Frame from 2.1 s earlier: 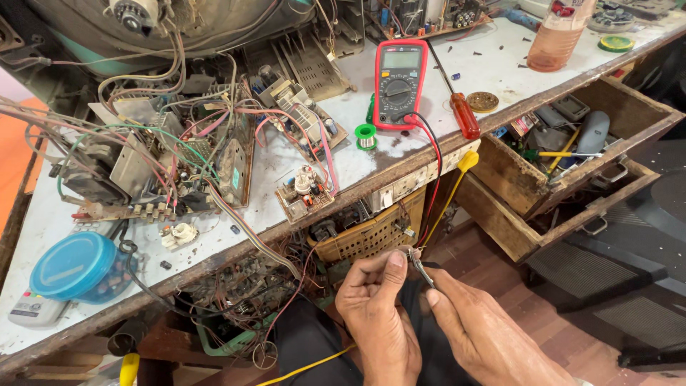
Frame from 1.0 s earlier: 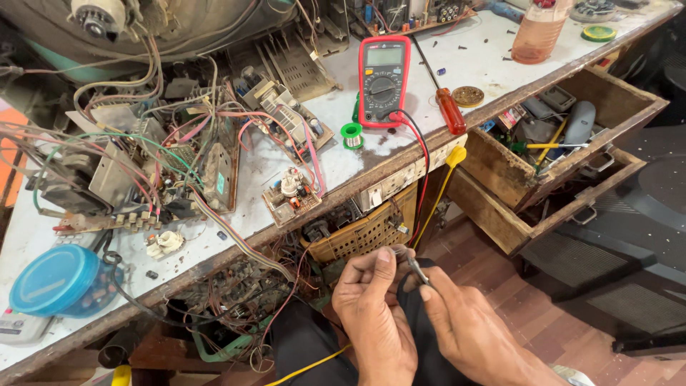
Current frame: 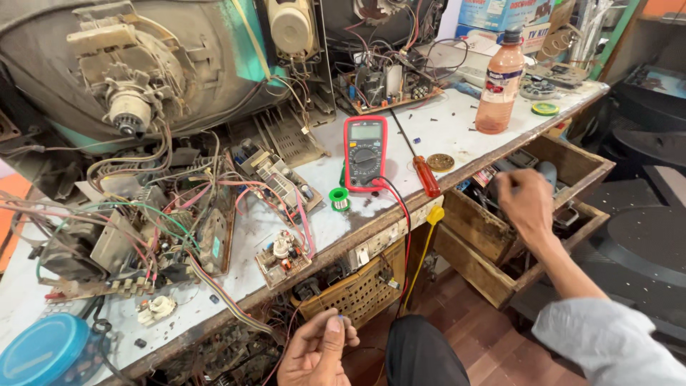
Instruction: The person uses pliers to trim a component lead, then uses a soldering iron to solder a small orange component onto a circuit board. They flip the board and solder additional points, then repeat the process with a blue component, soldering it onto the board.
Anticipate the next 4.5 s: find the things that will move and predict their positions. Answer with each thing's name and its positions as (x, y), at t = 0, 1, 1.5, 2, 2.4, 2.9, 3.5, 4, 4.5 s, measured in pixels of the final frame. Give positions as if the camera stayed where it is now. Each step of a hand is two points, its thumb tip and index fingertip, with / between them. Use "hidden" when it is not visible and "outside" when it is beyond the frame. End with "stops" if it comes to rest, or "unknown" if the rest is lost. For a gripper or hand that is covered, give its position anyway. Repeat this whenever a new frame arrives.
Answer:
small blue component: hidden (385, 296) (383, 300) (380, 305) (375, 304) (341, 304) (278, 270) (280, 263) hidden
round flux tin: (439, 162) (408, 297) (401, 314) (396, 318) (393, 317) (458, 238) hidden hidden hidden
left hand: (333, 321)/(332, 313) (385, 305)/(373, 290) (383, 309)/(372, 295) (379, 312)/(368, 299) (376, 311)/(364, 299) (341, 310)/(331, 301) (272, 276)/(270, 260) (275, 271)/(276, 254) (289, 264)/(290, 253)
right hand: (493, 169)/(503, 174) (413, 327)/(464, 242) (405, 348)/(475, 254) (401, 351)/(473, 262) (399, 349)/(465, 262) (461, 263)/(533, 214) (482, 205)/(512, 180) (490, 199)/(513, 178) (338, 285)/(339, 260)

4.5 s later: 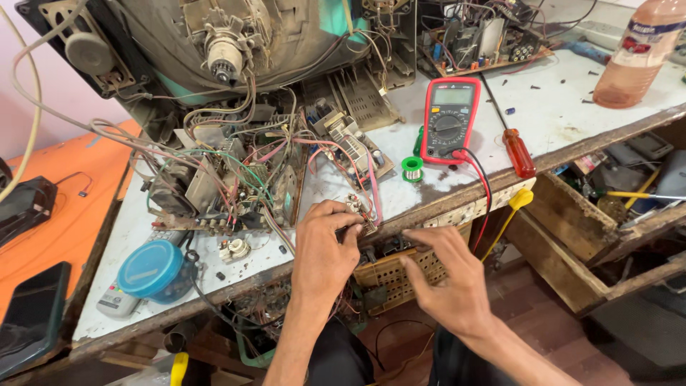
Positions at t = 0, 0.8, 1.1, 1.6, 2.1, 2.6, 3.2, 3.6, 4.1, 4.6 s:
small square circuit board with white socket: (358, 213) (361, 216) (365, 216) (371, 220) (370, 218) (369, 218) (368, 220) stops
left hand: (356, 228)/(358, 218) (358, 229)/(359, 216) (360, 230)/(362, 219) (369, 235)/(368, 223) (372, 237)/(370, 224) (372, 236)/(370, 223) (370, 241)/(369, 226) stops
right hand: (405, 257)/(410, 232) (387, 265)/(392, 239) (384, 267)/(391, 238) (380, 247)/(388, 225) stops

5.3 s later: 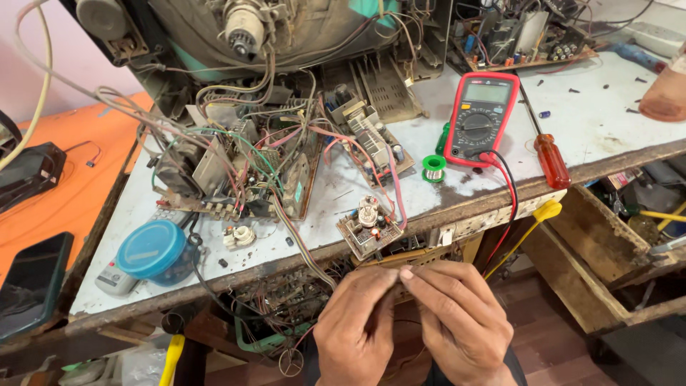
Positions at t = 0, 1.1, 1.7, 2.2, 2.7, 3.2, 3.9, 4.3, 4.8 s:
left hand: (390, 288)/(386, 276) (377, 257)/(348, 213) (376, 259)/(347, 214) (376, 259)/(347, 214) (378, 260)/(349, 216) (379, 259)/(350, 216) (378, 258)/(350, 216) (377, 257)/(349, 215) (375, 254)/(361, 214)
right hand: (416, 285)/(410, 268) (400, 233)/(391, 218) (397, 230)/(384, 219) (394, 233)/(386, 221) (393, 235)/(382, 223) (400, 233)/(381, 224) (403, 229)/(380, 223) (393, 234)/(380, 217) (398, 238)/(393, 216)

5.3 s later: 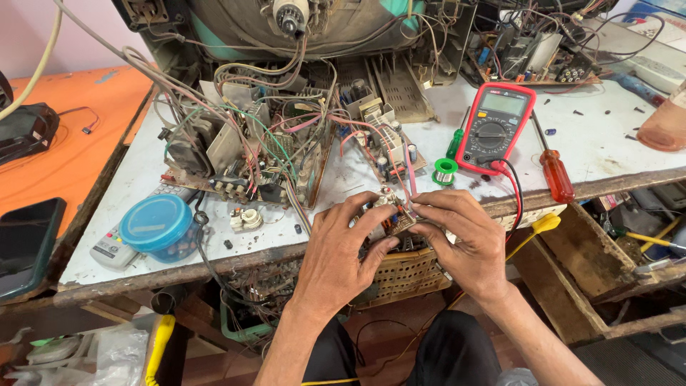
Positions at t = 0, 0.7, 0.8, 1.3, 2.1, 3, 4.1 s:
small square circuit board with white socket: (393, 216) (393, 213) (392, 211) (390, 210) (391, 190) (385, 188) (370, 189)
left hand: (395, 244)/(391, 208) (392, 244)/(385, 212) (392, 243)/(385, 213) (388, 242)/(384, 214) (367, 188)/(374, 177) (359, 183)/(375, 176) (339, 185)/(358, 176)
right hand: (415, 228)/(418, 205) (413, 226)/(412, 204) (411, 226)/(412, 204) (410, 223)/(409, 203) (378, 214)/(413, 151) (374, 278)/(385, 272) (437, 186)/(437, 161)

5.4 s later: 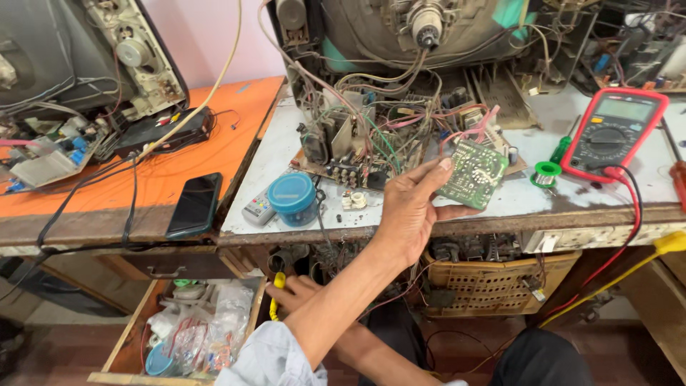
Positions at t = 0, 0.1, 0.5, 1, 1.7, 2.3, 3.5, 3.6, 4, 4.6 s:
small square circuit board with white socket: (472, 175) (472, 178) (471, 164) (481, 172) (460, 163) (466, 165) stops
yellow soldering iron: (278, 292) (276, 289) (314, 331) outside (604, 220) outside outside outside (661, 245) (598, 220)
left hand: (445, 166)/(462, 159) (446, 168)/(464, 162) (444, 151)/(460, 150) (459, 165)/(469, 155) (435, 164)/(442, 151) (444, 165)/(448, 153) (447, 163)/(452, 154) (447, 164)/(452, 155) (448, 164)/(456, 154) (446, 163)/(458, 155)
right hand: (281, 320)/(268, 281) (266, 311)/(254, 277) (341, 352)/(335, 338) outside (656, 202)/(637, 212) outside outside outside outside (664, 218)/(628, 208)

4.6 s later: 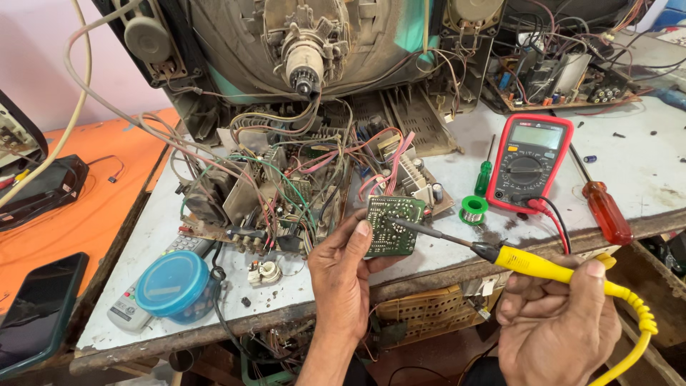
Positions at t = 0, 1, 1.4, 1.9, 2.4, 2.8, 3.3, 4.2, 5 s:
yellow soldering iron: (533, 265) (512, 278) (531, 282) (646, 297) (615, 284) (611, 283) (608, 281) (523, 275) (536, 248)
right hand: (601, 271)/(563, 259) (571, 289)/(534, 288) (598, 302)/(558, 297) outside (684, 287)/(660, 293) (677, 285)/(654, 291) (683, 284)/(657, 289) (592, 281)/(560, 275) (609, 238)/(577, 252)

